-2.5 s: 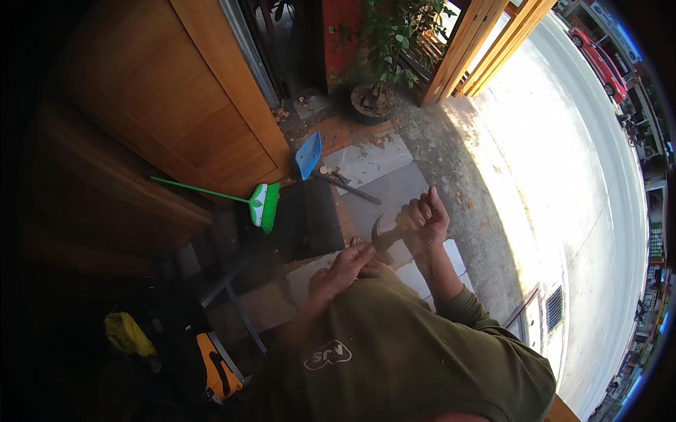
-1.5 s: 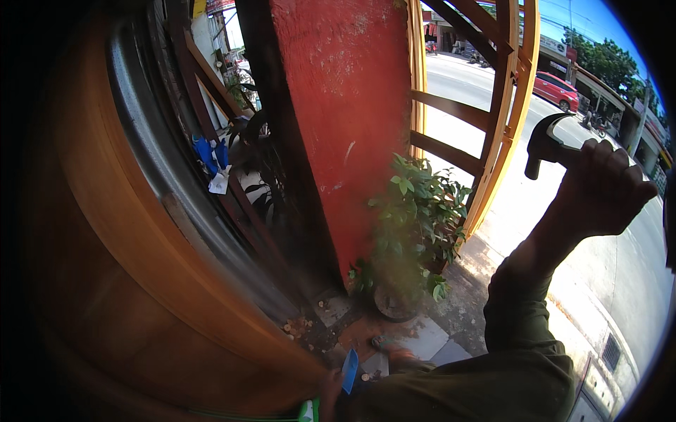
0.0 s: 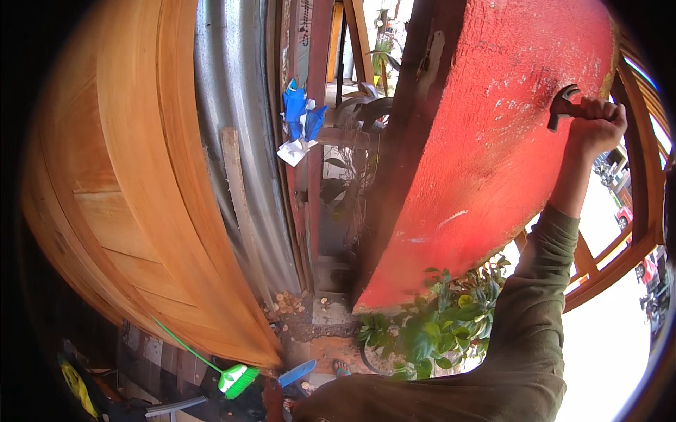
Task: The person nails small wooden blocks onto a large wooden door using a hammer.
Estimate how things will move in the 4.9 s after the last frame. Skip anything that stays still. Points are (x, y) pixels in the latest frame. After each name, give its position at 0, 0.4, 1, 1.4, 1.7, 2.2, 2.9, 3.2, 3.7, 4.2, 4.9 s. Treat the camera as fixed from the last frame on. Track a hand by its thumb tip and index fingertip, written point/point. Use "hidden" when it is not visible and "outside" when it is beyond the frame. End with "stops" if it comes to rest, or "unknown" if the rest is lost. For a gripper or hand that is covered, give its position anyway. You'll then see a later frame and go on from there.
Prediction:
claw hammer: (568, 108) (517, 159) (172, 370) outside outside outside hidden hidden hidden hidden hidden
left hand: (280, 384)/(269, 378) outside (232, 408)/(230, 397) outside unknown

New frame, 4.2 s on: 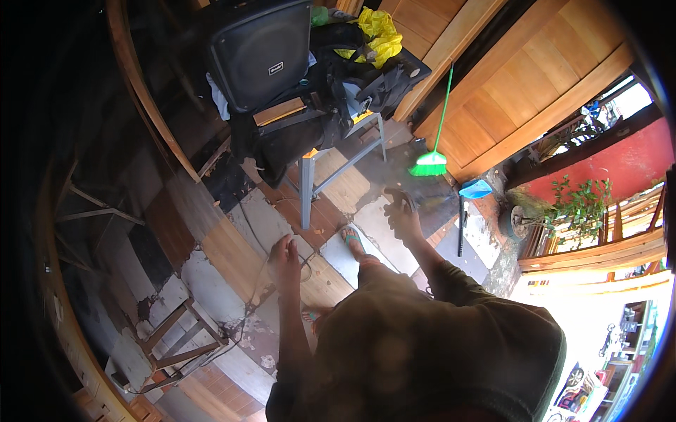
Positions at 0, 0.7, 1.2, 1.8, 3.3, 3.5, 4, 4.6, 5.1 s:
claw hammer: (399, 202) (384, 90) (384, 102) (382, 109) (414, 146) (409, 148) (377, 128) (389, 112) (382, 114)
black cloth: (330, 114) (330, 114) (314, 112) (326, 109) (347, 98) (347, 98) (347, 98) (347, 98) (336, 107)
left hand: (293, 242)/(289, 236) (331, 120)/(322, 120) (336, 122)/(331, 105) (366, 129)/(365, 119) (370, 174)/(369, 154) (351, 240)/(342, 227) (327, 195)/(322, 192) (348, 134)/(338, 137) (338, 131)/(338, 131)
right hand: (386, 208)/(389, 208) (371, 92)/(374, 91) (365, 102)/(370, 95) (372, 110)/(369, 107) (405, 146)/(405, 141) (399, 150)/(397, 146) (366, 120)/(367, 124) (375, 111)/(384, 108) (369, 112)/(374, 109)

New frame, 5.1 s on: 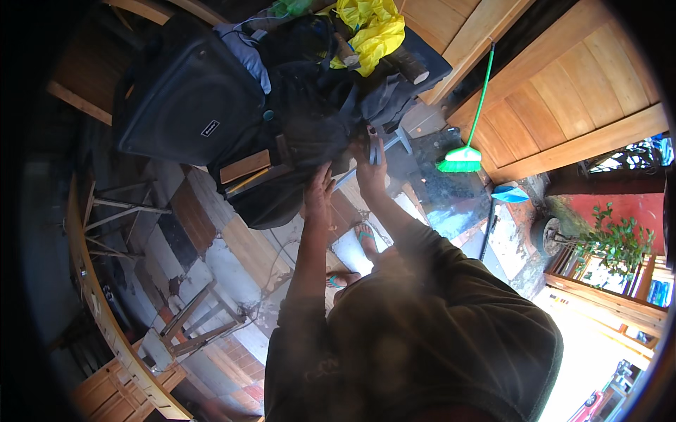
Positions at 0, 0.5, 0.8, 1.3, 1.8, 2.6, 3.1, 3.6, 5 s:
claw hammer: (373, 146) (409, 188) (420, 243) (332, 261) (291, 290) (243, 322) (190, 387) (164, 400) (160, 387)
left hand: (317, 168)/(324, 161) (319, 315)/(316, 316) (333, 340)/(333, 340) (333, 354)/(335, 351) (336, 359)/(339, 355) (272, 380)/(276, 378) (260, 392)/(263, 390) (263, 403)/(268, 400) (242, 419)/(245, 418)
right hand: (354, 145)/(363, 137) (397, 190)/(406, 185) (416, 255)/(422, 249) (334, 275)/(326, 263) (307, 275)/(309, 273) (244, 323)/(245, 317) (194, 392)/(193, 388) (163, 403)/(165, 401) (158, 387)/(155, 382)

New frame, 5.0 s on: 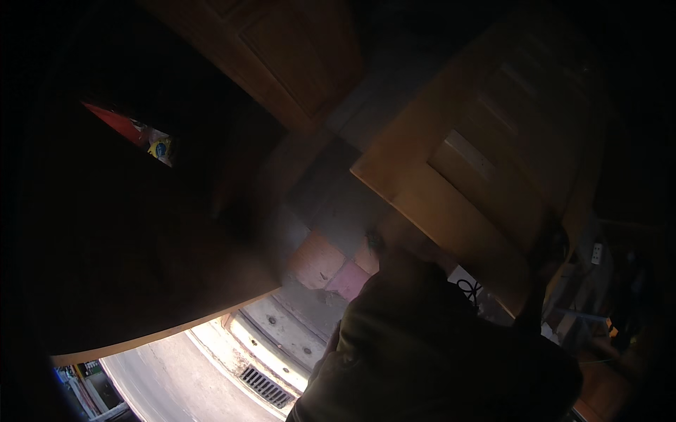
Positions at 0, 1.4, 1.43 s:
claw hammer: (553, 243) (456, 113) (457, 110)
left hand: (352, 317)/(350, 317) (305, 111)/(305, 114) (308, 105)/(310, 108)
right hand: (554, 238)/(556, 227) (450, 101)/(461, 109) (452, 97)/(463, 106)

